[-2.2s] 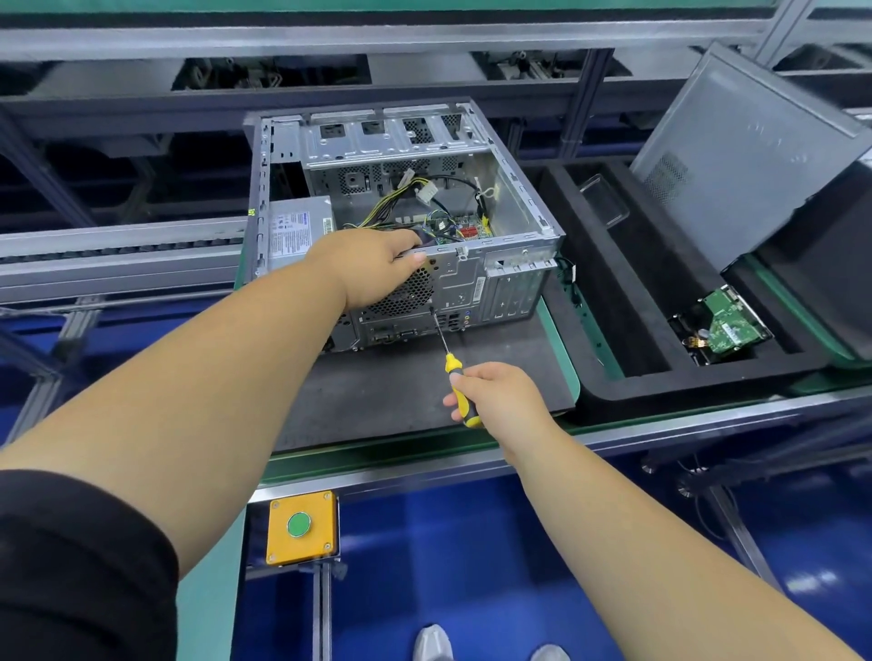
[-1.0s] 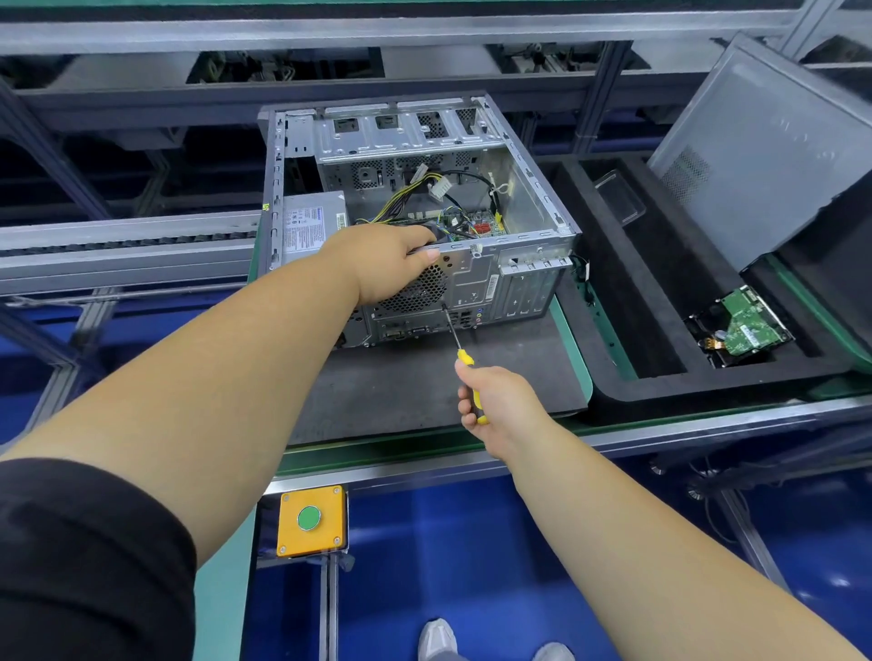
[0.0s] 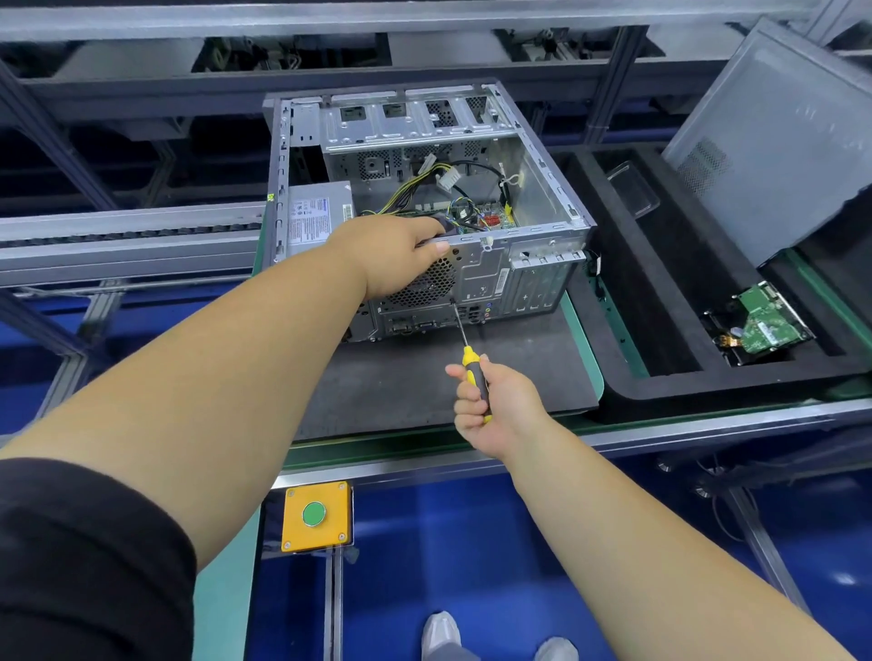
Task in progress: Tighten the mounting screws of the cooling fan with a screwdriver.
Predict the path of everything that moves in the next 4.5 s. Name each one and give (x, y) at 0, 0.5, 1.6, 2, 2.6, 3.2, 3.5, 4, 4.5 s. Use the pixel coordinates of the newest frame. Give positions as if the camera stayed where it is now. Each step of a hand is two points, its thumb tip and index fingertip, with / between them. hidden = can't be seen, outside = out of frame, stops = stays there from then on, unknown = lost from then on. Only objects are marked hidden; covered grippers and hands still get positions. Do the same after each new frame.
right hand: (479, 356)/(444, 374) (468, 351)/(458, 378) (461, 349)/(463, 372) (479, 348)/(456, 372) (470, 337)/(453, 371) (458, 347)/(459, 369) (477, 348)/(447, 374) (473, 349)/(457, 373) (461, 351)/(460, 371)

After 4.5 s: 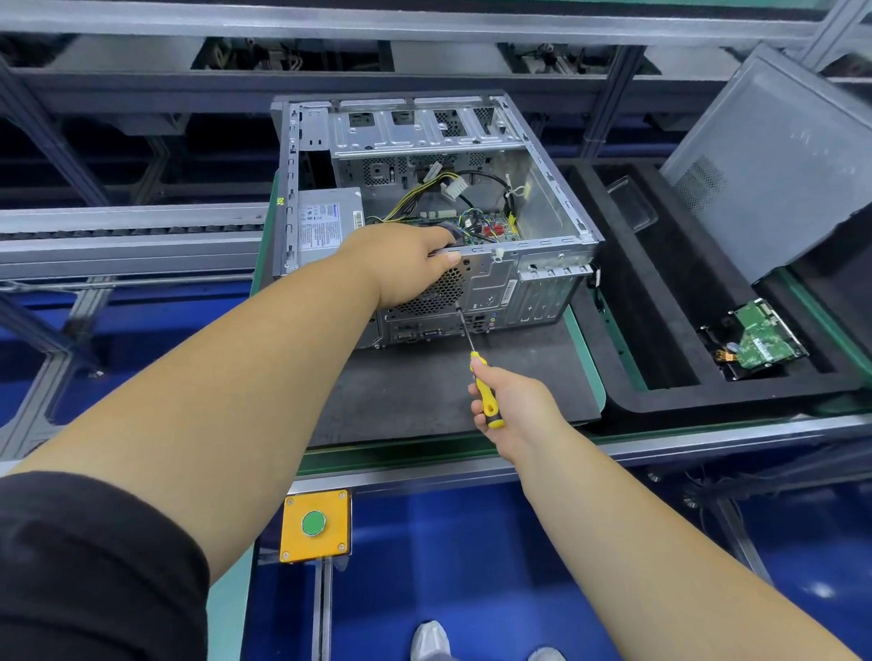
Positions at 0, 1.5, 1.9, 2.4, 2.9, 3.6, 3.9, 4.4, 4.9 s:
yellow and black screwdriver: (478, 365) (572, 319) (720, 257) (742, 263) (670, 288) (620, 295) (635, 284) (737, 226) (825, 200)
left hand: (454, 245)/(449, 236) (462, 230)/(457, 209) (620, 255)/(640, 231) (640, 284)/(651, 266) (615, 308)/(622, 293) (604, 303)/(606, 290) (604, 298)/(607, 286) (632, 276)/(632, 274) (704, 246)/(702, 241)
right hand: (468, 361)/(466, 382) (577, 336)/(550, 333) (730, 274)/(717, 257) (757, 265)/(759, 263) (675, 276)/(674, 283) (619, 284)/(618, 289) (636, 272)/(634, 279) (764, 195)/(749, 214) (868, 162)/(843, 185)

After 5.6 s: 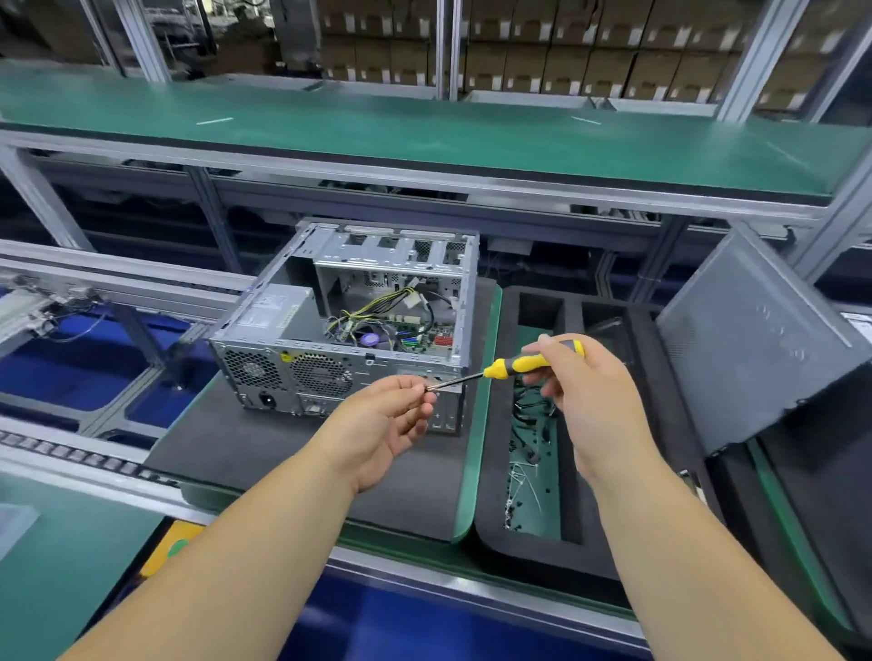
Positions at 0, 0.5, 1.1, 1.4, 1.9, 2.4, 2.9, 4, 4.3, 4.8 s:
yellow and black screwdriver: (503, 368) (285, 373) (261, 438) (261, 458) (261, 451) (263, 448) (277, 447) (289, 448) (286, 446) (281, 445)
small screw: (429, 388) (232, 336) (270, 372) (271, 402) (273, 399) (278, 391) (289, 392) hidden hidden hidden
left hand: (424, 389)/(426, 385) (239, 330)/(246, 335) (242, 336)/(259, 323) (285, 341)/(301, 319) (306, 344)/(282, 351) (308, 344)/(285, 351) (309, 345)/(285, 351) (310, 345)/(280, 350) stops
right hand: (545, 339)/(527, 355) (298, 390)/(309, 386) (248, 451)/(253, 449) (253, 465)/(247, 472) (255, 458)/(249, 463) (257, 452)/(250, 457) (278, 456)/(262, 459) (299, 453)/(264, 459) (275, 447)/(268, 463) (279, 440)/(262, 456)

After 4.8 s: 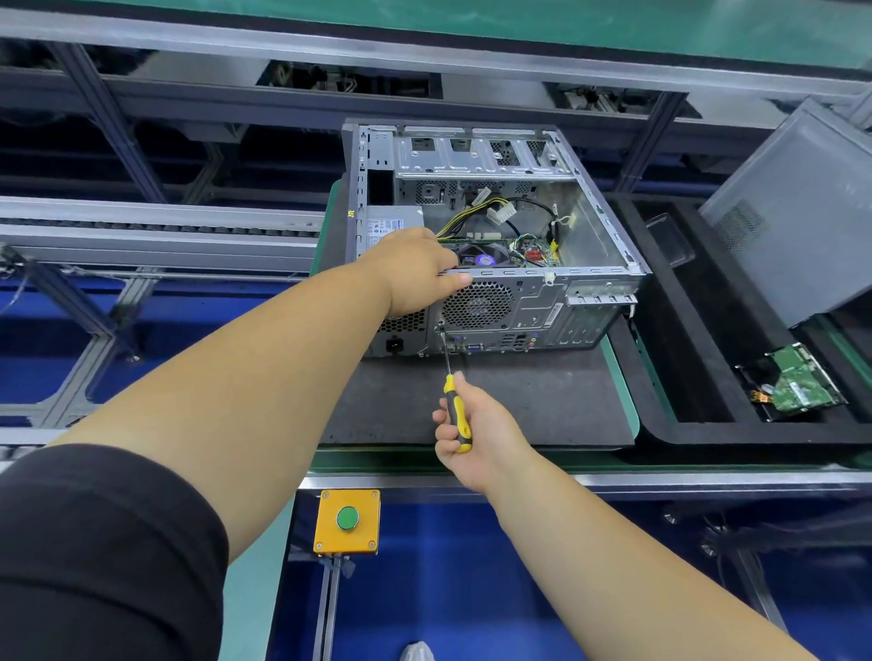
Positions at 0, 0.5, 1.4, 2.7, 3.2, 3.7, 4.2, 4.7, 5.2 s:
left hand: (462, 274)/(430, 284) (463, 275)/(433, 285) (463, 275)/(432, 286) (464, 274)/(430, 284) (466, 274)/(433, 283) (465, 275)/(433, 284) (455, 303)/(456, 264) (456, 286)/(448, 264) (457, 285)/(448, 264)
right hand: (448, 385)/(431, 405) (454, 380)/(434, 404) (464, 386)/(435, 405) (449, 380)/(440, 401) (449, 380)/(439, 401) (445, 379)/(440, 400) (443, 383)/(443, 394) (446, 381)/(447, 398) (467, 378)/(438, 397)

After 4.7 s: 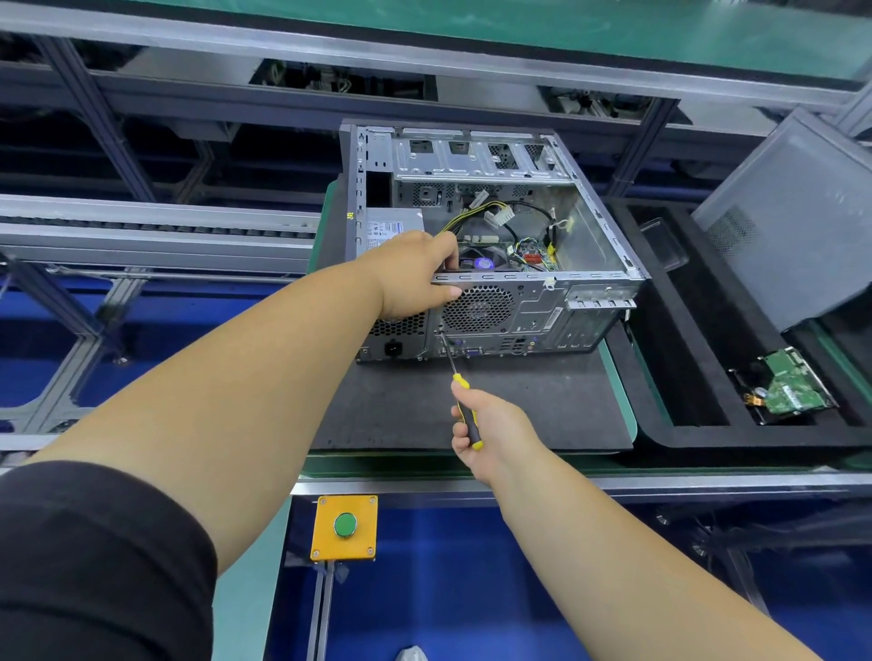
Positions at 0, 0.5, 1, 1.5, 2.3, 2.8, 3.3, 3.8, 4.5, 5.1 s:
yellow and black screwdriver: (461, 386) (459, 386) (485, 370) (473, 350) (466, 350) (465, 349) (470, 347) (493, 353) (659, 277) (727, 285)
left hand: (457, 290)/(448, 268) (458, 289)/(448, 267) (456, 293)/(447, 268) (452, 294)/(446, 267) (452, 293)/(446, 266) (452, 293)/(447, 265) (453, 293)/(447, 265) (460, 296)/(448, 269) (463, 296)/(461, 264) (645, 254)/(643, 223)
right hand: (447, 385)/(447, 402) (467, 383)/(438, 402) (477, 371)/(463, 386) (466, 358)/(461, 363) (471, 350)/(440, 360) (476, 348)/(434, 364) (477, 334)/(450, 360) (502, 342)/(468, 369) (653, 278)/(639, 296) (718, 283)/(720, 290)

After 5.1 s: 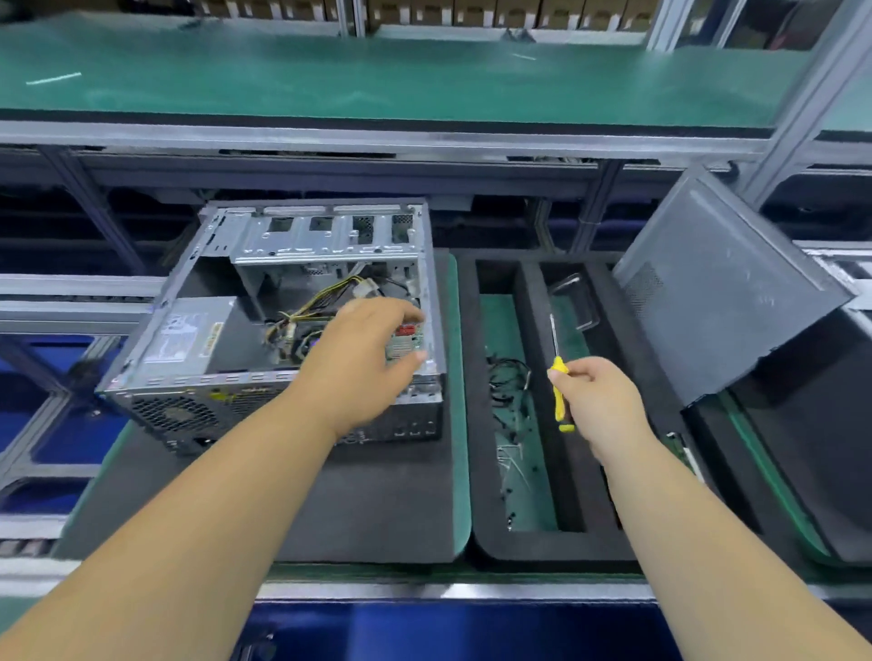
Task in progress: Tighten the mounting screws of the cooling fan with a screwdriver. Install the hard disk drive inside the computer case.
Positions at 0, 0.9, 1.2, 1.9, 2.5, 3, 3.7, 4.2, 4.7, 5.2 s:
yellow and black screwdriver: (559, 371) (571, 418) stops
hard disk drive with green circuit board: (680, 457) (680, 457) (680, 457) (666, 486) (690, 376) (435, 256) (356, 286) (367, 290) (372, 287) (361, 270)
left hand: (419, 350)/(421, 315) (507, 345)/(508, 324) (546, 356)/(549, 335) (634, 391)/(647, 377) (564, 335)/(577, 325) (369, 241)/(372, 238) (346, 283)/(349, 289) (354, 282)/(352, 278) (357, 286)/(358, 282) (356, 276)/(359, 281)
right hand: (553, 367)/(556, 374) (562, 412)/(583, 410) (593, 385)/(609, 394) (664, 460)/(689, 457) (715, 365)/(748, 400) (490, 270)/(492, 274) (369, 305)/(382, 314) (374, 317)/(382, 322) (378, 315)/(384, 318) (381, 271)/(379, 278)

